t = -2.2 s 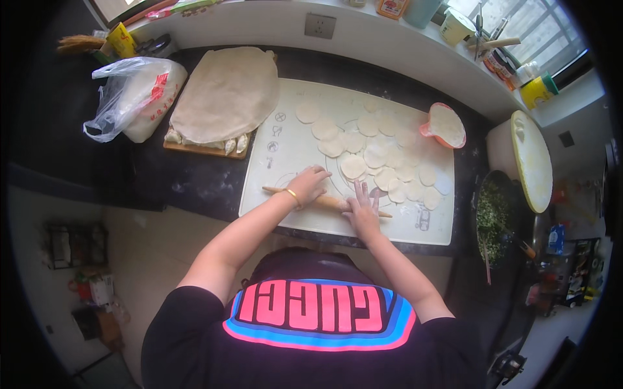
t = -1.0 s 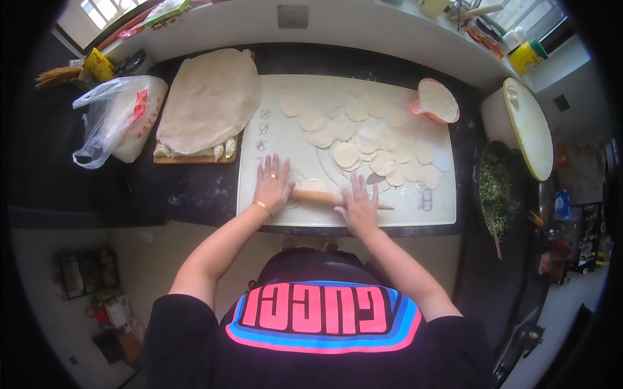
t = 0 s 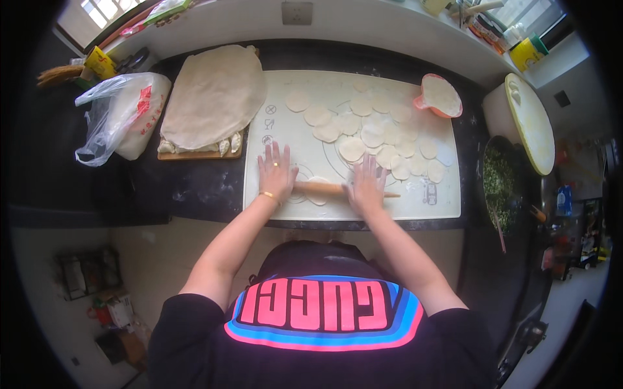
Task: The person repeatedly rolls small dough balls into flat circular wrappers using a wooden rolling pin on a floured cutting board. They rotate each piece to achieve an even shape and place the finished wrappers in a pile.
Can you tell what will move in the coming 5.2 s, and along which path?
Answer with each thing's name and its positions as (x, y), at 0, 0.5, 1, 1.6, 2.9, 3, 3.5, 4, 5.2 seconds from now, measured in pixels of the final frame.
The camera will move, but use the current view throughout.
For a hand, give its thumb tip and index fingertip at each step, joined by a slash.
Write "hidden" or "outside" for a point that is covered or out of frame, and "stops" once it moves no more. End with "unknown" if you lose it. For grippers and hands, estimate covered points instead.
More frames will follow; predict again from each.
wooden rolling pin: (329, 189) (331, 198) (338, 210) (338, 207) (336, 210) (336, 210) (336, 208) (317, 180) (318, 199)
small piece of dough: (361, 85) (361, 85) (361, 85) hidden (307, 179) (305, 182) (308, 184) (311, 186) (311, 190)
right hand: (343, 186)/(358, 164) (347, 201)/(353, 186) (358, 213)/(359, 202) (353, 213)/(358, 198) (352, 215)/(358, 199) (354, 214)/(360, 199) (357, 212)/(363, 198) (332, 181)/(341, 158) (343, 205)/(348, 187)

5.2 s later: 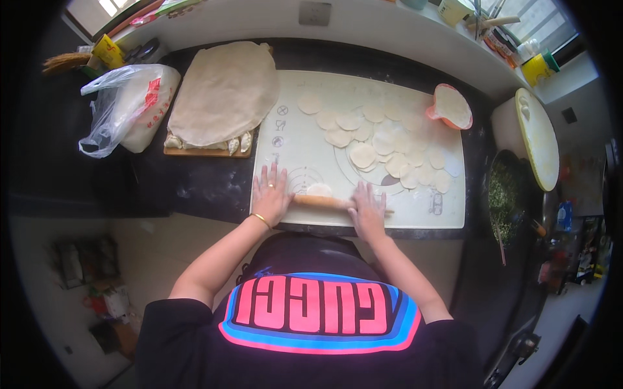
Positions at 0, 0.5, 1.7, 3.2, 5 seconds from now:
wooden rolling pin: (326, 202) (323, 189) (335, 208) (368, 222) (305, 149)
small piece of dough: (319, 193) (317, 191) (323, 194) (316, 199) (423, 200)
left hand: (292, 190)/(284, 167) (286, 180)/(276, 154) (323, 190)/(324, 180) (308, 198)/(311, 183) (310, 184)/(314, 172)
right hand: (350, 209)/(356, 192) (342, 192)/(356, 165) (352, 216)/(354, 204) (396, 235)/(400, 225) (427, 199)/(431, 196)

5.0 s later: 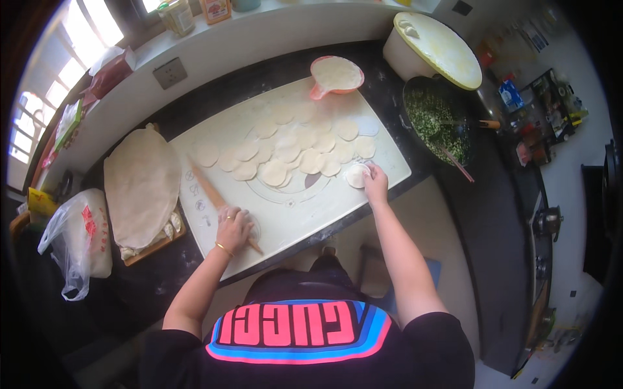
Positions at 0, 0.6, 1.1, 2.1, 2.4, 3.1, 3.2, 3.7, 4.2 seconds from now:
wooden rolling pin: (220, 202) (228, 190) stops
small piece of dough: (356, 175) (337, 183) (320, 191) (337, 205) stops
white plastic dough scraper: (367, 126) (367, 126) (367, 126) (367, 143) (364, 141) (359, 143) (359, 142) (344, 156) (329, 171)
left hand: (248, 224)/(245, 212) (334, 179)/(329, 153) (303, 211)/(298, 186) (320, 187)/(315, 161) (316, 100)/(305, 85) (339, 81)/(335, 81) (340, 74)/(337, 78) (348, 136)/(345, 138) (331, 187)/(326, 162)
right hand: (361, 171)/(364, 165) (337, 180)/(341, 153) (330, 213)/(320, 183) (343, 163)/(351, 140) (350, 169)/(354, 147) (354, 163)/(361, 142) (352, 157)/(359, 136) (327, 193)/(323, 169) (345, 156)/(344, 134)

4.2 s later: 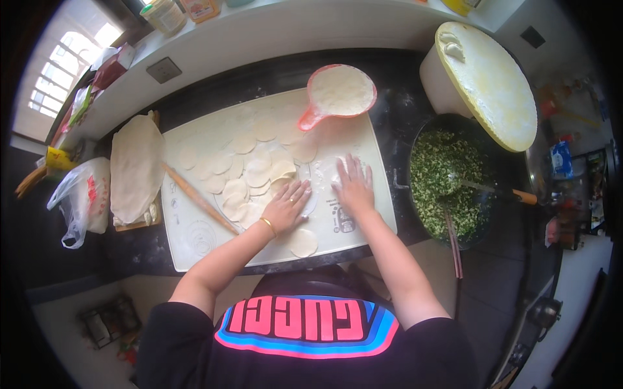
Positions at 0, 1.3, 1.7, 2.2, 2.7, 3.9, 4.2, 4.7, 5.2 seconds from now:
round dough wrapper: hidden hidden hidden hidden hidden (264, 242) (262, 242) (278, 213) (317, 190)
white plastic dough scraper: (307, 202) (299, 200) (298, 197) (292, 199) (313, 191) (285, 134) (290, 106) hidden hidden
left hand: (305, 218)/(307, 190) (298, 213)/(300, 200) (305, 244)/(300, 230) (300, 240)/(296, 232) (286, 221)/(283, 215) (261, 242)/(268, 232) (255, 241)/(265, 232) (269, 200)/(285, 190) (312, 171)/(330, 171)
right hand: (331, 189)/(339, 163) (328, 195)/(331, 171) (335, 179)/(343, 156) (297, 211)/(294, 192) (326, 196)/(326, 195) (301, 146)/(292, 133) (299, 117)/(298, 99) (317, 151)/(306, 141) (315, 196)/(326, 178)

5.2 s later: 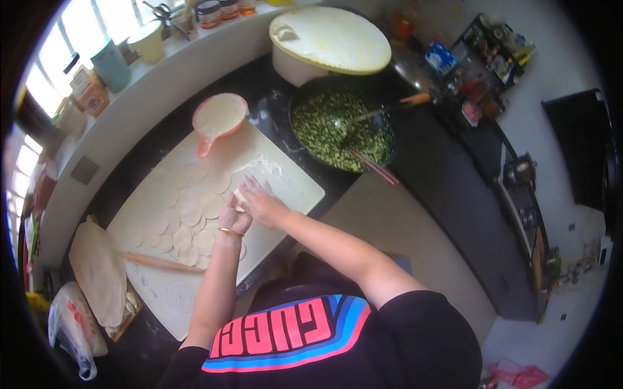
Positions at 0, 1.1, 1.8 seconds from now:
round dough wrapper: (240, 200) (256, 227) (260, 226)
left hand: (230, 190)/(244, 182) (244, 217)/(259, 211) (246, 217)/(265, 212)
right hand: (241, 204)/(242, 187) (269, 211)/(269, 198) (272, 215)/(268, 201)

